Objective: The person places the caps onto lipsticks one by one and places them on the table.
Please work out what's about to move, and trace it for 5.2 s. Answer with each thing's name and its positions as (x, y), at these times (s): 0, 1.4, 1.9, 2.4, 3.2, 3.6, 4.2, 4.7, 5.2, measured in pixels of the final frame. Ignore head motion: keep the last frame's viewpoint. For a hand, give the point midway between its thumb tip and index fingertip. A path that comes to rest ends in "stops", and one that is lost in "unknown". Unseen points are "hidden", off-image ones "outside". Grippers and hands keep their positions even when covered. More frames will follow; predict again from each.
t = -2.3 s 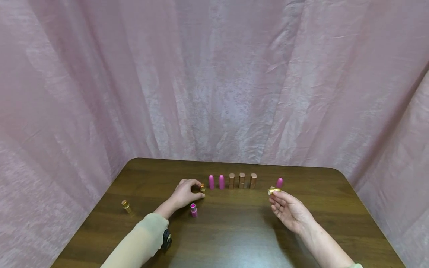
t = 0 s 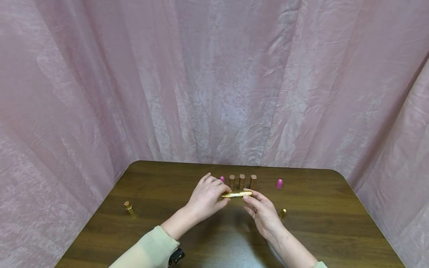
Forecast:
gold lipstick base: (231, 195) (228, 194) (197, 180) (197, 185) (202, 186) stops
gold lipstick cap: (246, 194) (236, 193) (199, 174) (197, 179) (201, 180) stops
left hand: (227, 196) (227, 194) (198, 180) (197, 183) (201, 185) (189, 181) (203, 201) (231, 238) (229, 246)
right hand: (242, 192) (233, 193) (250, 191) (264, 200) (271, 203) (283, 207) (285, 210) (282, 212) (279, 212)

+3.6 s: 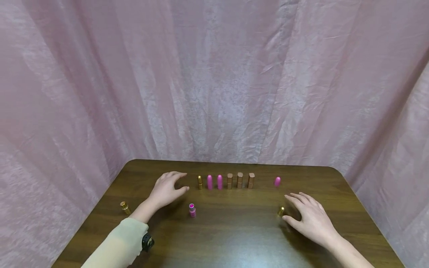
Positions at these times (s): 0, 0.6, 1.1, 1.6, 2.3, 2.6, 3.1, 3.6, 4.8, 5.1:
gold lipstick base: (125, 208) (125, 208) (125, 208) (125, 208) (125, 208) (125, 208) (125, 208) (125, 207) (134, 195) (152, 194)
gold lipstick cap: (281, 211) (281, 211) (281, 211) (281, 210) (277, 205) (274, 204) (280, 200) stops
left hand: (186, 180) (200, 201) (229, 238) (228, 246) (196, 213) (170, 201) (122, 200) (120, 208) (132, 199) (150, 197)
right hand: (281, 206) (284, 209) (280, 211) (277, 210) (273, 205) (271, 203) (279, 199) stops

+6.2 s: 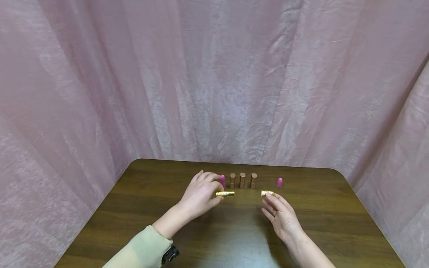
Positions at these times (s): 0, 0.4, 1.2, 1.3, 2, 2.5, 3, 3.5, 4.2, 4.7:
gold lipstick base: (225, 194) (237, 194) (238, 193) (238, 193) (231, 197) (192, 177) (190, 182) (193, 185) stops
gold lipstick cap: (267, 194) (255, 194) (248, 194) (247, 194) (238, 194) (196, 171) (189, 176) (193, 179) stops
left hand: (220, 195) (231, 194) (235, 193) (235, 193) (228, 196) (192, 180) (188, 181) (191, 183) (177, 183) (196, 198)
right hand: (266, 194) (254, 194) (245, 194) (245, 195) (237, 196) (262, 192) (276, 195) (281, 197) (285, 196) (286, 189)

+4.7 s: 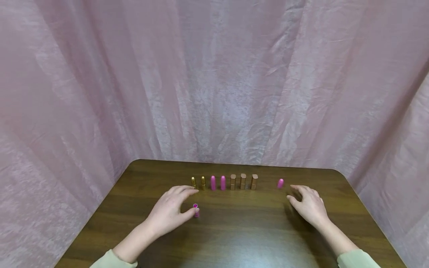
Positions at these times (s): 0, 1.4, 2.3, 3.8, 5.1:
pink lipstick base: (196, 211) (196, 211) (196, 210) (201, 205) (230, 197)
pink lipstick cap: (280, 183) (280, 183) (272, 200) (270, 209) (257, 196)
left hand: (197, 199) (218, 224) (191, 208) (199, 207) (225, 197)
right hand: (287, 190) (276, 183) (267, 202) (264, 210) (253, 196)

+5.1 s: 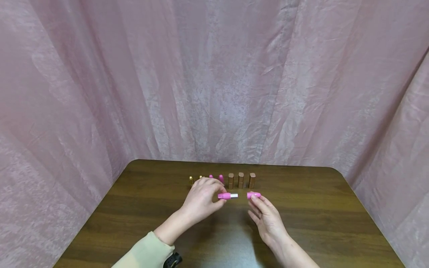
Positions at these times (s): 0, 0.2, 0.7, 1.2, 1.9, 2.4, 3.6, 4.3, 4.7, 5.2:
pink lipstick base: (227, 196) (228, 196) (229, 195) (230, 196) (231, 198) (230, 198) (231, 199) (228, 203) (217, 198) (183, 195)
pink lipstick cap: (253, 195) (251, 195) (249, 196) (246, 197) (244, 198) (244, 198) (245, 199) (240, 201) (227, 197) (185, 190)
left hand: (223, 196) (224, 197) (225, 197) (226, 198) (229, 198) (228, 198) (232, 200) (228, 203) (217, 199) (183, 196)
right hand: (250, 195) (248, 195) (245, 196) (243, 196) (242, 199) (241, 200) (240, 200) (236, 201) (242, 201) (274, 201)

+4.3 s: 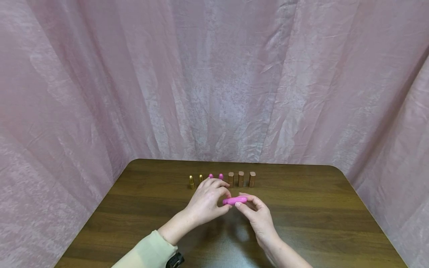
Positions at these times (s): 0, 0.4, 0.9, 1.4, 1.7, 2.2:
pink lipstick base: (228, 202) (217, 197) (183, 195) (182, 188) stops
pink lipstick cap: (240, 199) (227, 196) (184, 189) (182, 183) stops
left hand: (227, 202) (217, 198) (183, 195) (180, 189) (179, 187) (179, 186)
right hand: (235, 200) (242, 199) (274, 199) (285, 199) (288, 199) unknown

